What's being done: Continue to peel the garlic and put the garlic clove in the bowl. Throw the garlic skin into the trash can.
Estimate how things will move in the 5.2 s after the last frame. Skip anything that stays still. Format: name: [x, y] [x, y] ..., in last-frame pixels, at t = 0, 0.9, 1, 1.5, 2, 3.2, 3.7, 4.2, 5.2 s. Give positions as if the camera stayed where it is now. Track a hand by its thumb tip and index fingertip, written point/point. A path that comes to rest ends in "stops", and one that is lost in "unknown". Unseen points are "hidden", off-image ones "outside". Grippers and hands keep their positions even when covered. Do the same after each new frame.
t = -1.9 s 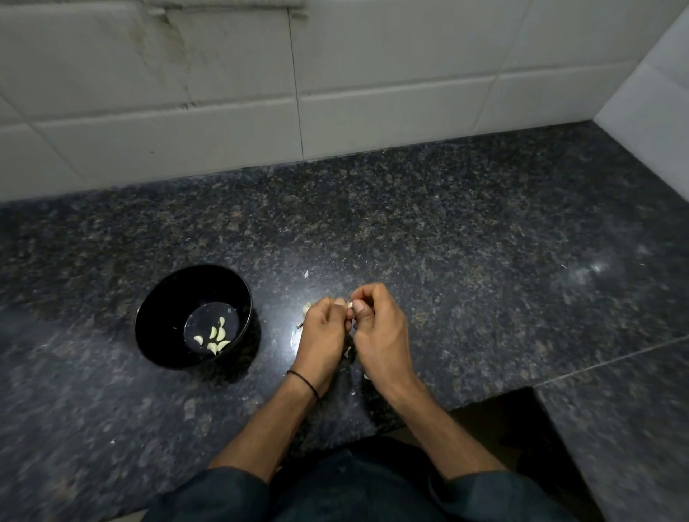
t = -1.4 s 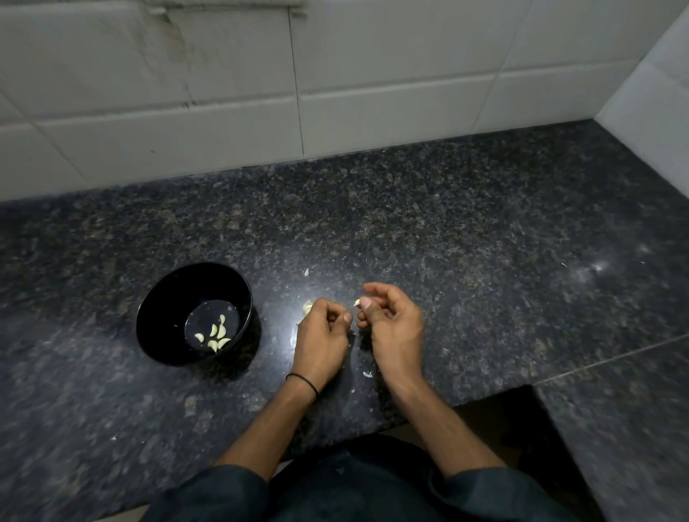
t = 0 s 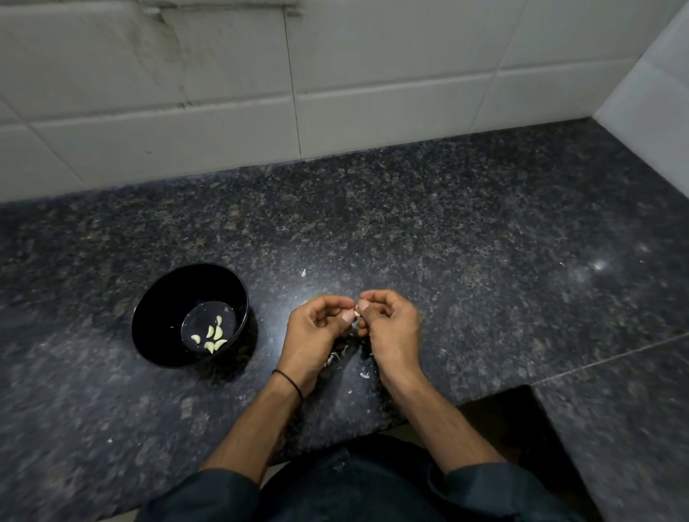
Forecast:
small garlic clove: [356, 312] [348, 307] [348, 305] [353, 301] [350, 304] [277, 352] stops
garlic skin scraps: [335, 356] [335, 356] [335, 356] [335, 356] [335, 356] [331, 356] [366, 363] [396, 369] [432, 424]
left hand: [352, 317]/[353, 307] [335, 302]/[345, 308] [336, 300]/[344, 309] [333, 305]/[344, 301] [343, 304]/[348, 304] [270, 359]/[273, 349] [296, 377]/[304, 371] [314, 379]/[318, 374] [382, 385]/[393, 388]
right hand: [363, 302]/[361, 298] [357, 304]/[354, 311] [357, 302]/[355, 310] [361, 298]/[359, 304] [356, 299]/[354, 308] [329, 341]/[316, 334] [394, 378]/[366, 366] [394, 372]/[382, 369] [445, 410]/[452, 395]

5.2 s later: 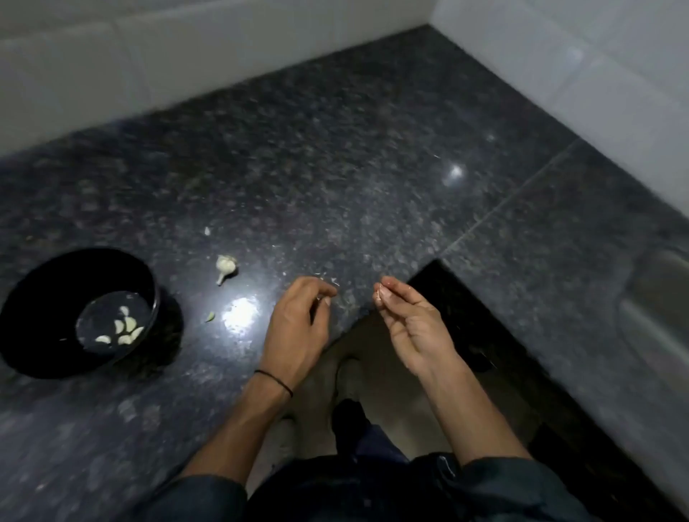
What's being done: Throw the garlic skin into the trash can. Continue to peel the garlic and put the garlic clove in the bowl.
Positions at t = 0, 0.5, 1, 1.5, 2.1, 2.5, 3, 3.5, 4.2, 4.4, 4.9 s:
garlic skin scraps: [379, 294] [561, 506] outside hidden hidden hidden hidden hidden hidden hidden hidden
left hand: [327, 301]/[337, 299] [531, 479]/[544, 487] outside outside outside outside outside [447, 408]/[457, 405] [252, 329]/[264, 318] [233, 324]/[232, 310] [211, 318]/[217, 315]
right hand: [384, 299]/[386, 285] [567, 517]/[576, 504] outside outside outside outside outside [522, 445]/[514, 435] [323, 269]/[317, 269] [288, 253]/[281, 254] [275, 259]/[268, 259]

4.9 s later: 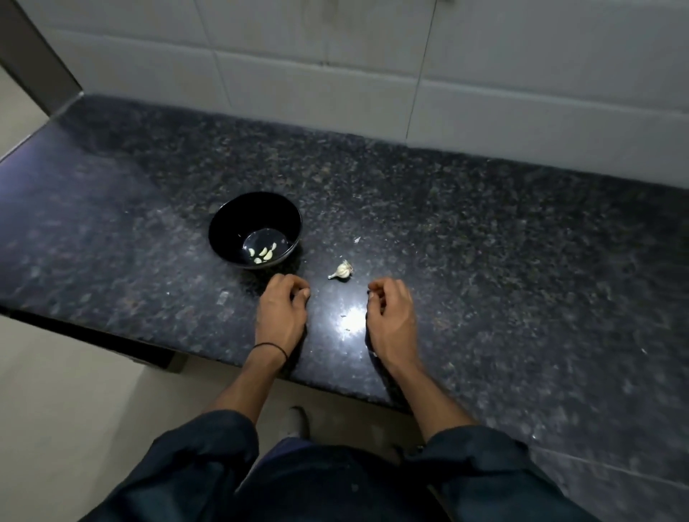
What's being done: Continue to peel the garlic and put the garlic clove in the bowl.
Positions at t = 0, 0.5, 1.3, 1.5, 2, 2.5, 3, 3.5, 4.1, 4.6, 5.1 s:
partial garlic bulb: [342, 270] [342, 270] [344, 258] [344, 259] [344, 259] [349, 257] [351, 264] [351, 248] stops
small garlic clove: hidden hidden hidden hidden hidden hidden [388, 277] [383, 281] [374, 291] stops
left hand: [302, 292]/[306, 294] [272, 243]/[275, 241] [301, 260]/[307, 253] [334, 266]/[337, 261] [349, 272]/[355, 257] [355, 273]/[358, 259] [354, 273]/[357, 261] [345, 272]/[348, 250] [368, 289]/[372, 287] [369, 297]/[373, 296] [368, 293]/[370, 294]
right hand: [374, 294]/[370, 290] [373, 294]/[368, 290] [349, 265]/[348, 254] [348, 269]/[350, 257] [362, 264]/[356, 255] [366, 265]/[363, 264] [397, 273]/[390, 268] [390, 280]/[386, 277] [379, 290]/[373, 291] stops

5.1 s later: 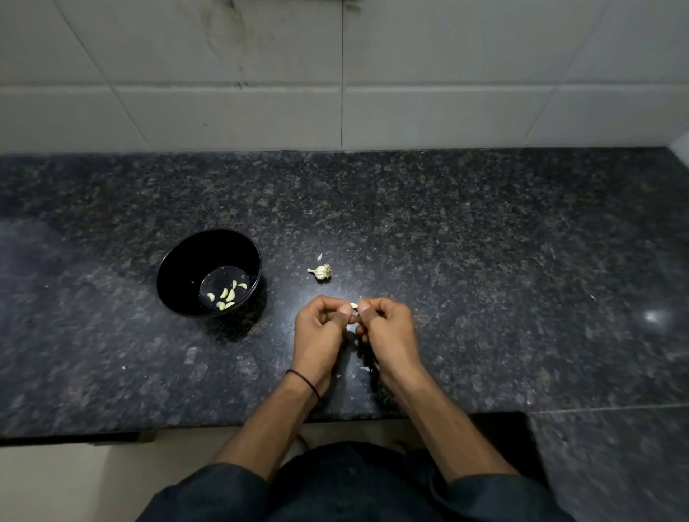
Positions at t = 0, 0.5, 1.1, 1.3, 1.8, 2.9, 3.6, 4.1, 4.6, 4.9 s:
left hand: [346, 310]/[349, 310] [344, 306]/[352, 299] [350, 303]/[357, 299] [351, 304]/[359, 300] [355, 304]/[362, 303] [349, 307]/[352, 300] [340, 291]/[347, 308] [345, 285]/[342, 301] [346, 302]/[347, 308] [347, 304]/[345, 309]
right hand: [360, 304]/[352, 310] [355, 304]/[351, 310] [360, 300]/[356, 309] [363, 303]/[359, 312] [362, 302]/[359, 313] [358, 302]/[357, 305] [355, 296]/[353, 302] [354, 303]/[352, 303] [358, 290]/[355, 297] [361, 296]/[357, 297]

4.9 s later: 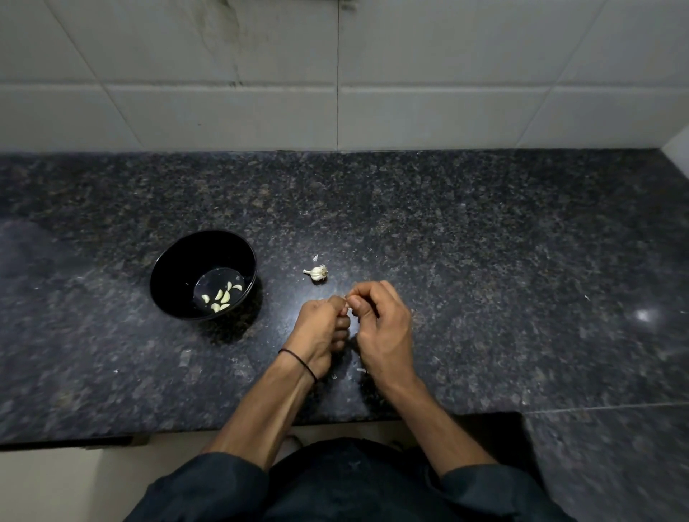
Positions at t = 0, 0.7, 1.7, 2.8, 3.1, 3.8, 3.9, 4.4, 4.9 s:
small garlic clove: [348, 302] [349, 300] [350, 308] [361, 307] [365, 311] [359, 306] [360, 304] [361, 301] [356, 304]
left hand: [344, 305]/[342, 311] [345, 307]/[342, 309] [345, 290]/[342, 311] [355, 309]/[361, 306] [356, 309]/[367, 308] [349, 302]/[359, 300] [350, 302]/[360, 299] [361, 307]/[363, 293] [358, 313]/[358, 293]
right hand: [358, 297]/[353, 299] [357, 297]/[352, 295] [367, 309]/[358, 294] [368, 305]/[369, 295] [372, 306]/[370, 302] [366, 295]/[360, 304] [368, 294]/[361, 305] [378, 291]/[373, 305] [368, 297]/[364, 299]

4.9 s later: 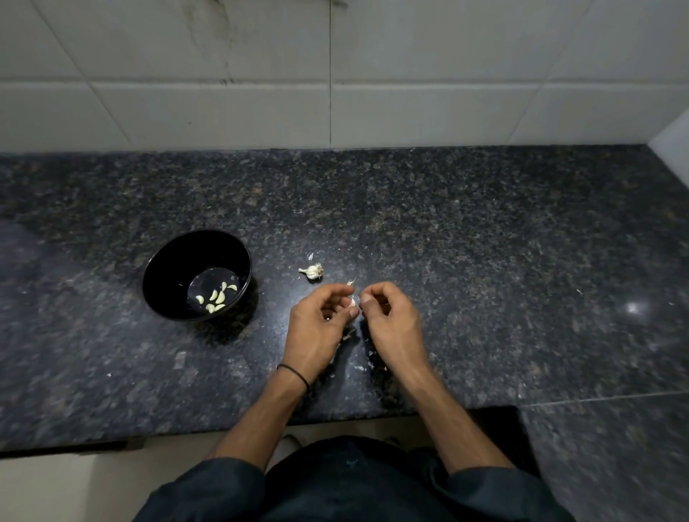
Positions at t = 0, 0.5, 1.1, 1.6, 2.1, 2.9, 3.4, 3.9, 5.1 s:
small garlic clove: [353, 302] [359, 303] [359, 302] [361, 305] [349, 296] [313, 298] [322, 293] [341, 288] [339, 295]
left hand: [355, 311]/[355, 291] [357, 305]/[358, 307] [352, 306]/[359, 305] [350, 303]/[353, 308] [339, 299]/[342, 296] [309, 297]/[316, 288] [322, 294]/[326, 280] [339, 291]/[341, 277] [337, 299]/[341, 282]
right hand: [365, 295]/[361, 297] [367, 291]/[364, 302] [366, 290]/[362, 300] [367, 294]/[347, 310] [358, 294]/[349, 295] [326, 298]/[326, 295] [330, 291]/[328, 299] [352, 282]/[346, 287] [349, 290]/[343, 296]

